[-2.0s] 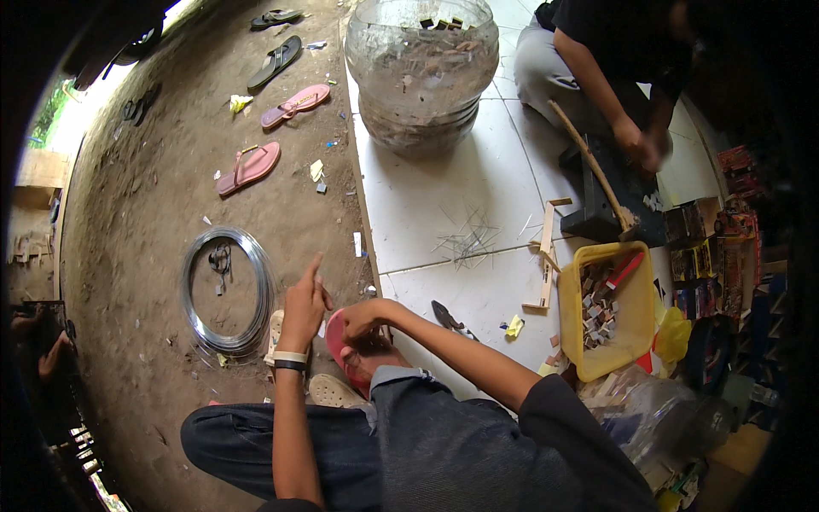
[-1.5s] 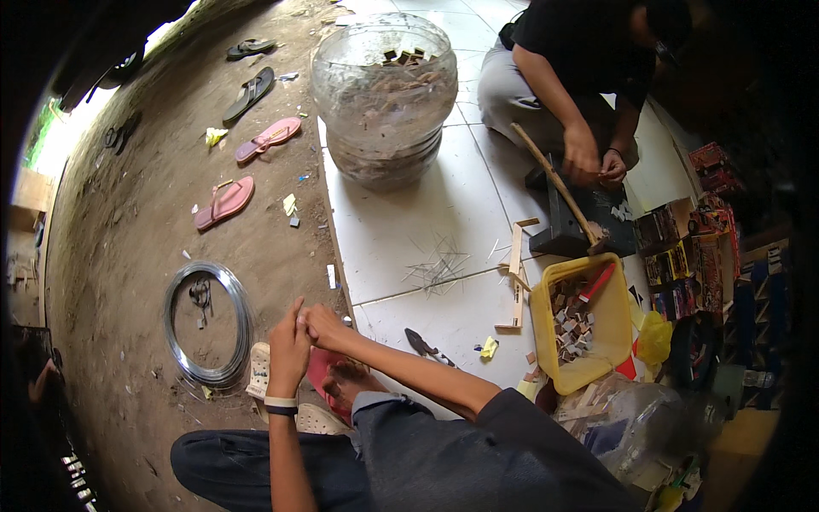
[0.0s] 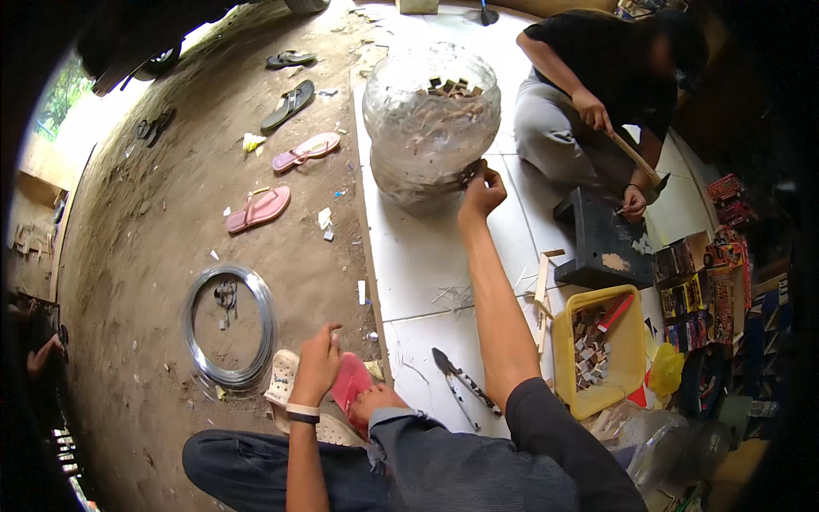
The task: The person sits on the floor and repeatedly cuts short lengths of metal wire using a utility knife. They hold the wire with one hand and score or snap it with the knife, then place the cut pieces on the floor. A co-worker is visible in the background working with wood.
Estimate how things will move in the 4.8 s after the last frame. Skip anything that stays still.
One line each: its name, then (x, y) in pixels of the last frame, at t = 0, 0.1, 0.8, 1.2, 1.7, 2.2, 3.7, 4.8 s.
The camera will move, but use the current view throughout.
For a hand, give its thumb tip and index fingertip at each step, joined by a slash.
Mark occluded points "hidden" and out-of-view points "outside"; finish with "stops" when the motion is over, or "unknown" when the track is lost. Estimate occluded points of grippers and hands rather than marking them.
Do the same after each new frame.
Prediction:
wire cutters with black and white handles: (458, 380) (458, 380) (458, 380) (468, 366) (479, 343) (481, 337) stops
thin metal wire strand: (404, 253) (404, 254) (398, 304) (413, 312) (439, 324) (447, 330) (451, 332) (440, 325)
left hand: (332, 336)/(336, 329) (336, 337)/(339, 330) (409, 332)/(395, 300) (404, 337)/(410, 313) (429, 353)/(433, 325) (432, 362)/(442, 333) (435, 362)/(445, 335) (430, 349)/(433, 327)
right hand: (481, 158)/(475, 168) (480, 161)/(472, 168) (469, 422)/(491, 388) (469, 411)/(482, 381) (463, 379)/(458, 378) (462, 373)/(457, 364) (454, 379)/(463, 367) (461, 367)/(464, 354)

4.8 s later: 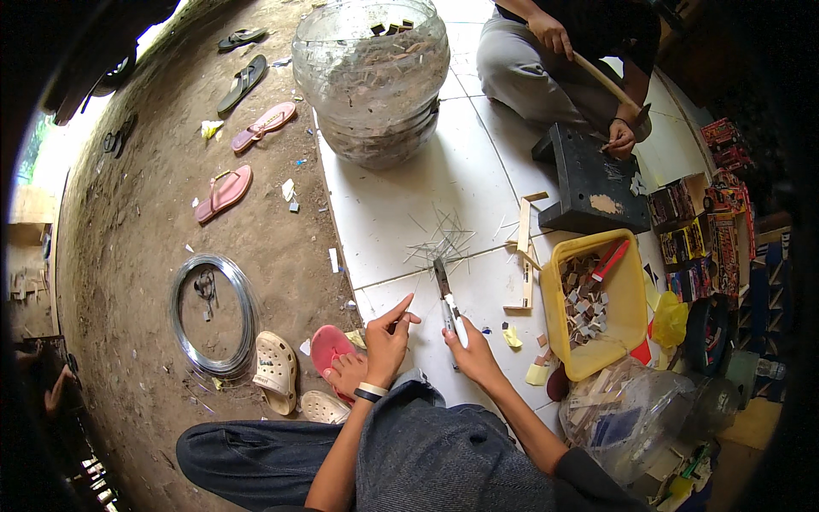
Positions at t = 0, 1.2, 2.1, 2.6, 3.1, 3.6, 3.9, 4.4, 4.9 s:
wire cutters with black and white handles: (449, 303) (436, 320) (435, 315) (441, 313) (435, 316) stops
left hand: (408, 317)/(410, 294) (420, 312)/(421, 298) (416, 309)/(418, 297) (411, 303)/(412, 288) stops
right hand: (445, 334)/(449, 318) (435, 355)/(440, 339) (428, 349)/(442, 351) (442, 337)/(446, 332) (436, 342)/(442, 330) (433, 339)/(437, 327) (435, 341)/(439, 325) (434, 342)/(440, 334) (426, 346)/(440, 349)

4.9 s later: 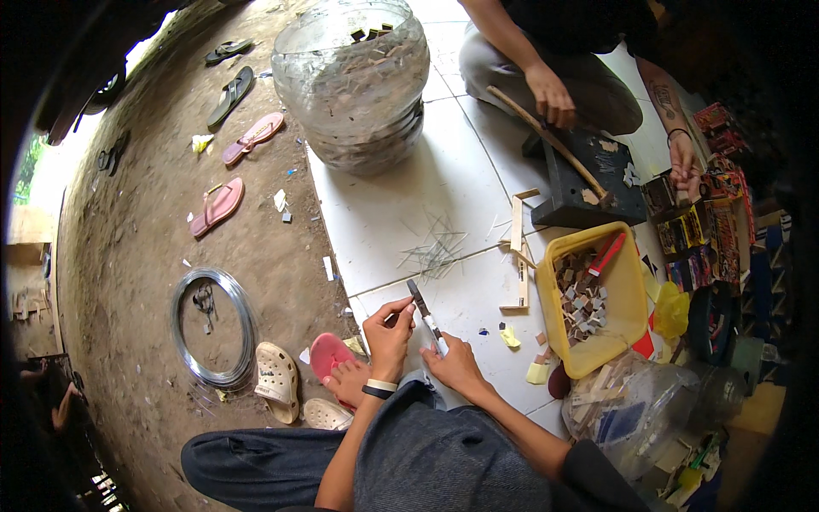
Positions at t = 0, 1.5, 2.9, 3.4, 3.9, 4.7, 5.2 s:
right hand: (423, 350)/(438, 353) (436, 335)/(439, 324) (430, 342)/(439, 340) (435, 334)/(441, 326) (435, 346)/(439, 332) (428, 356)/(436, 352) (431, 348)/(436, 338)

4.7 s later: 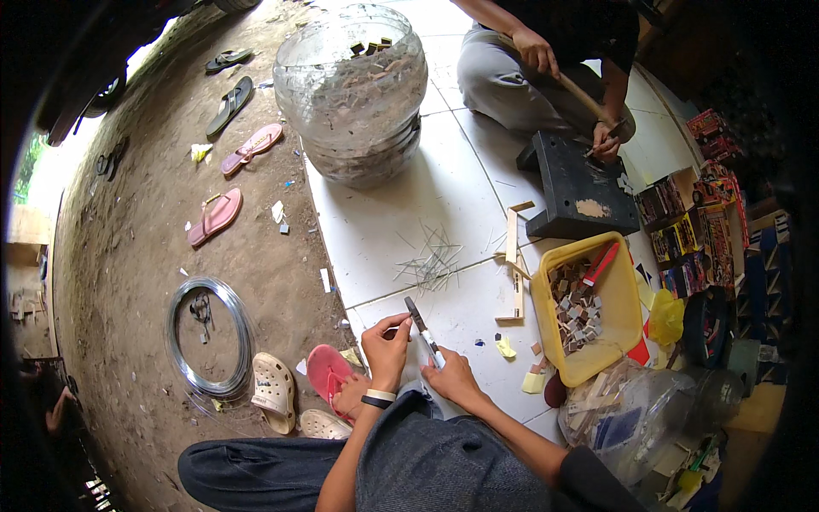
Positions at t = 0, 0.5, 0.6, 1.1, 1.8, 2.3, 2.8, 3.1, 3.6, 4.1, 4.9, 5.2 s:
right hand: (424, 367)/(433, 363) (428, 359)/(433, 349) (428, 358)/(433, 349) (429, 354)/(433, 339) (429, 355)/(435, 349) (427, 357)/(433, 351) (425, 367)/(432, 365) (425, 348)/(426, 353) (427, 355)/(432, 347) (425, 354)/(431, 342) (422, 355)/(432, 353) (418, 357)/(427, 362)

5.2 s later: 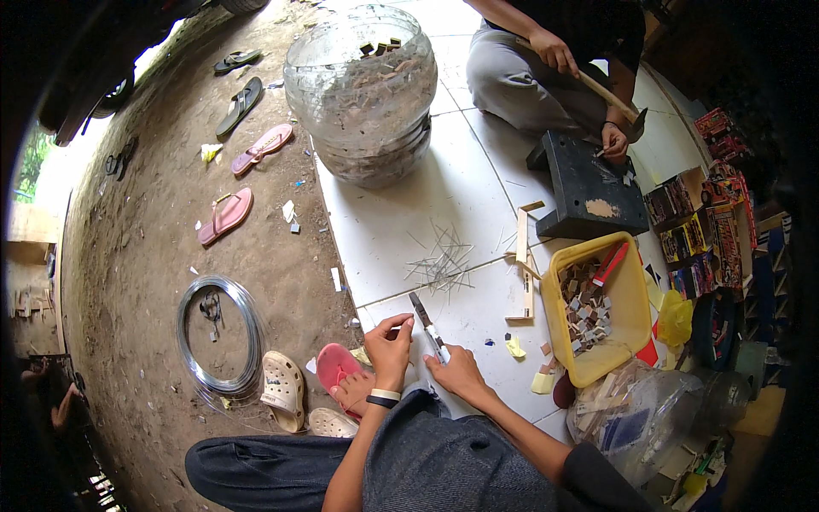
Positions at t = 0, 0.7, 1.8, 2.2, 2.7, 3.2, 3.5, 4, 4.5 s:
right hand: (428, 356)/(437, 362) (434, 353)/(440, 344) (439, 354)/(444, 343) (441, 360)/(447, 351) (439, 359)/(444, 355) (436, 351)/(439, 341) (438, 342)/(431, 343) (440, 359)/(445, 343) (439, 358)/(443, 347)

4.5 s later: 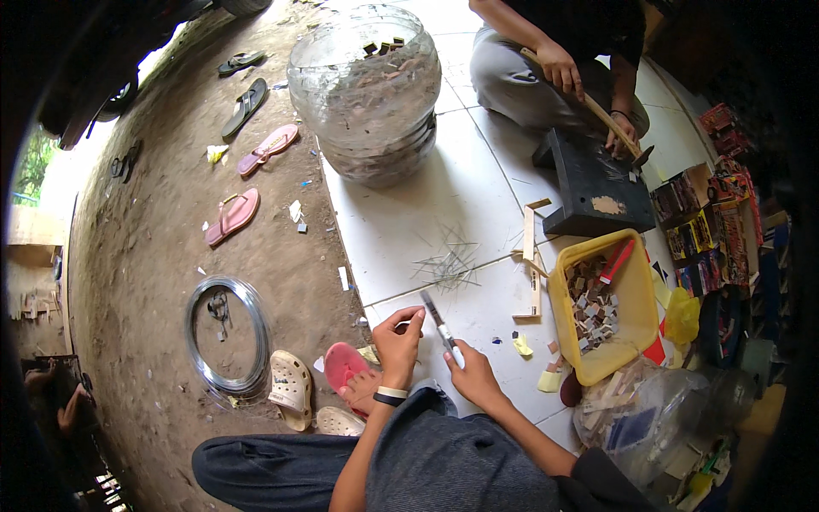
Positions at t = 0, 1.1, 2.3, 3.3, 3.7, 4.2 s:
left hand: (423, 312)/(422, 310) (429, 317)/(430, 304) (427, 319)/(429, 307) (428, 329)/(432, 308) stops

